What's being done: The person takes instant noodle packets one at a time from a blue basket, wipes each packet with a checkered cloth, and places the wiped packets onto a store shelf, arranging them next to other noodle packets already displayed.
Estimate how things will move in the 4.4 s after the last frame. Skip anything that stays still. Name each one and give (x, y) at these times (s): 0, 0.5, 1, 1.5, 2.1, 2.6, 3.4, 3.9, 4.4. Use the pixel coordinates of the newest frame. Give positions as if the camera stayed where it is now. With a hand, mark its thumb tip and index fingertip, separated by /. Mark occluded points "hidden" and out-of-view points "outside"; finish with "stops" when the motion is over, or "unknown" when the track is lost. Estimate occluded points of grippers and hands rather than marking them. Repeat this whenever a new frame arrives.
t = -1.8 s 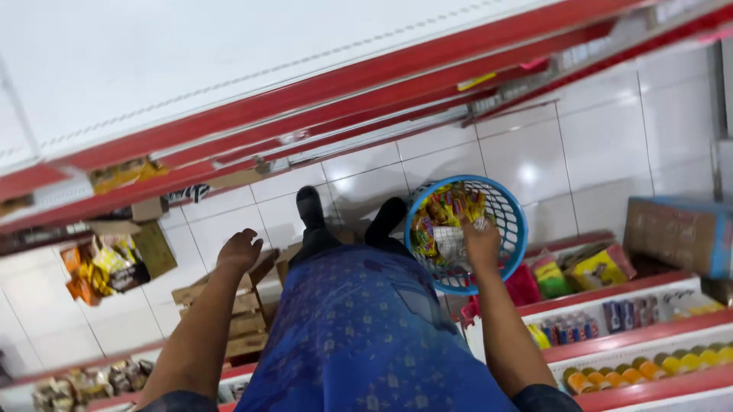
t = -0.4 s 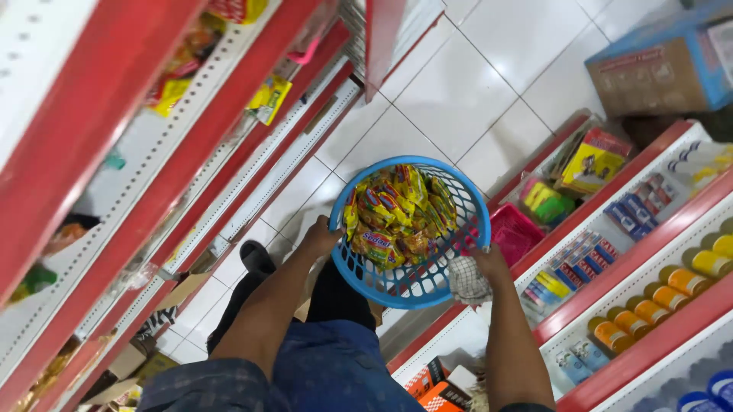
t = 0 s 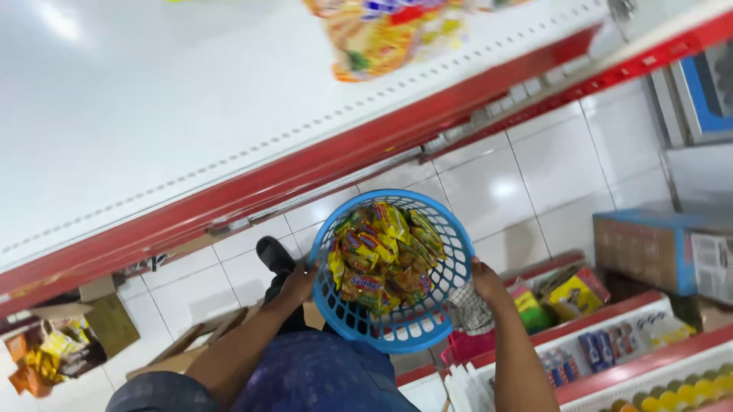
blue plastic basket: (393, 270) (288, 283) (198, 342) outside outside outside outside stops
white checkered cloth: (470, 309) (378, 257) (250, 276) (109, 365) outside outside outside outside outside
left hand: (322, 260)/(312, 265) (242, 329)/(231, 333) (192, 405)/(206, 411) outside outside outside outside outside outside
right hand: (475, 256)/(475, 265) (343, 217)/(358, 222) (201, 274)/(218, 249) (50, 389)/(79, 357) outside outside outside outside outside

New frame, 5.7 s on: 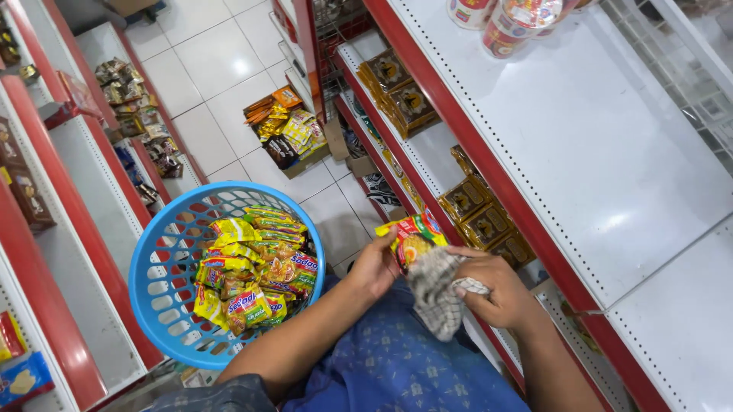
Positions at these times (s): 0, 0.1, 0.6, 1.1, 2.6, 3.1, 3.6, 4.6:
white checkered cloth: (438, 292) (469, 313) (523, 373) outside outside outside outside (332, 283)
yellow Indomie noodle packet: (415, 239) (419, 238) (514, 297) outside outside outside outside outside
left hand: (396, 231)/(410, 227) (396, 220)/(408, 218) (491, 268)/(496, 269) outside outside outside outside (238, 253)/(220, 260)
right hand: (455, 292)/(451, 292) (466, 285)/(475, 289) (536, 329)/(533, 313) outside outside outside outside (334, 275)/(328, 275)

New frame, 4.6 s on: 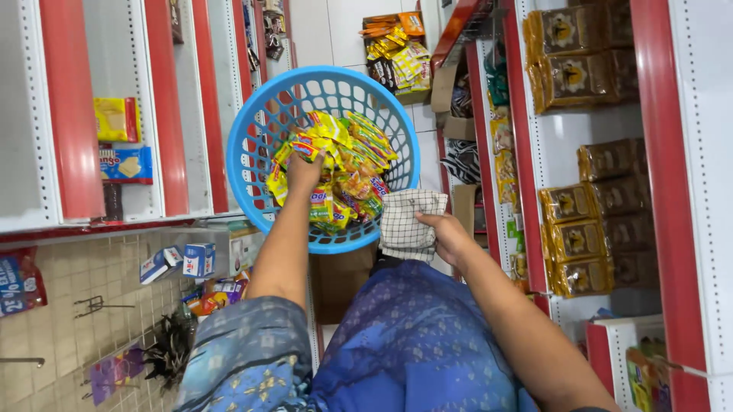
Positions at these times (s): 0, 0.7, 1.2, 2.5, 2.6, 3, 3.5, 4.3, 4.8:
white checkered cloth: (410, 223) (416, 151) (425, 227) outside outside outside outside outside outside
yellow Indomie noodle packet: (312, 147) (328, 168) (415, 171) (675, 392) outside outside outside outside outside
left hand: (324, 155)/(303, 155) (317, 171)/(330, 157) (400, 157)/(430, 165) (662, 346)/(661, 342) (704, 408)/(698, 403) outside outside outside outside
right hand: (417, 216)/(409, 214) (408, 168)/(411, 150) (444, 241)/(434, 222) outside/(634, 400) outside outside outside outside outside

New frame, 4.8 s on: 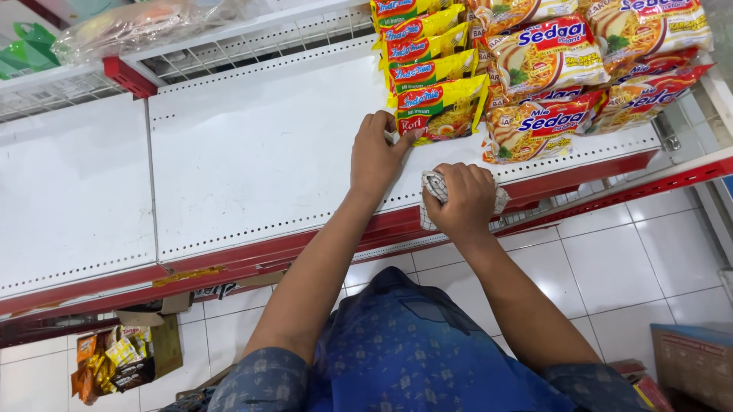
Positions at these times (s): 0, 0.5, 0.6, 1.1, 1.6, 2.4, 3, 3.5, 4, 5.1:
white checkered cloth: (439, 195) (343, 270) (302, 305) (189, 388) outside outside outside outside outside (433, 255)
yellow Indomie noodle packet: (440, 110) (425, 108) stops
yellow Indomie noodle packet: hidden hidden hidden hidden hidden outside outside outside outside (386, 230)
left hand: (421, 133)/(393, 132) (347, 305)/(335, 271) (289, 316)/(286, 295) outside outside outside outside outside outside (369, 243)/(373, 223)
right hand: (425, 188)/(437, 173) (362, 234)/(359, 221) (301, 294)/(306, 272) (183, 392)/(190, 379) outside outside outside outside outside (426, 227)/(431, 219)

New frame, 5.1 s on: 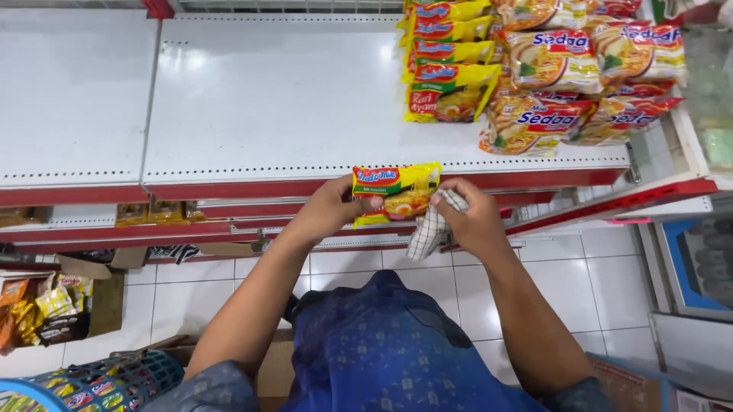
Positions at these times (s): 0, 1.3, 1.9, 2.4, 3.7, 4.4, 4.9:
white checkered cloth: (433, 225) (463, 212) (450, 220) (256, 297) outside outside outside
yellow Indomie noodle packet: (395, 193) (448, 115) (442, 113) stops
left hand: (381, 200)/(383, 187) (440, 123)/(417, 99) (290, 211)/(285, 213) (247, 312)/(242, 297) outside outside outside/(8, 402)
right hand: (432, 198)/(437, 193) (451, 191)/(472, 158) (438, 211)/(461, 181) (254, 277)/(259, 274) outside outside outside

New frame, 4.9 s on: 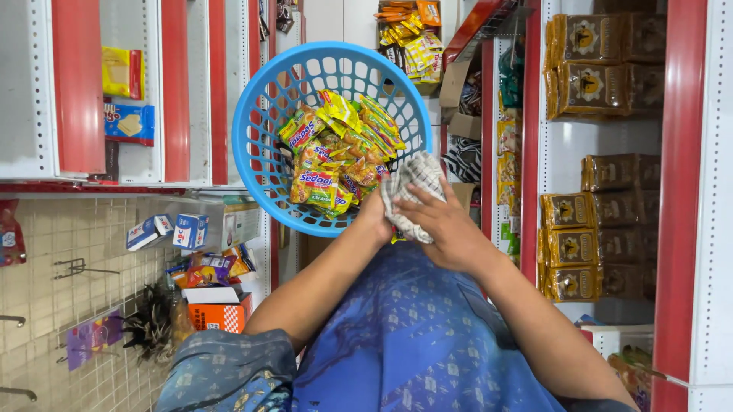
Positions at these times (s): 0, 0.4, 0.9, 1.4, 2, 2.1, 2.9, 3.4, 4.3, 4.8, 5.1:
white checkered cloth: (412, 195) (496, 213) (425, 207) (455, 281) (546, 406) outside outside outside outside (436, 203) (384, 166)
yellow Indomie noodle packet: (397, 212) (400, 195) (407, 228) (455, 206) (561, 346) (590, 390) outside outside hidden hidden hidden
left hand: (389, 174)/(414, 174) (370, 162)/(407, 170) (413, 166)/(436, 170) (407, 172)/(440, 180) (543, 311)/(541, 306) (569, 370)/(578, 355) outside outside (542, 410)/(544, 385) (365, 148)/(358, 146) (343, 95)/(334, 105)
right hand: (414, 238)/(396, 208) (517, 206)/(501, 203) (437, 247)/(416, 215) (454, 258)/(479, 223) (569, 389)/(578, 368) outside/(596, 410) outside outside outside/(539, 411) (440, 210)/(437, 189) (387, 171)/(396, 155)

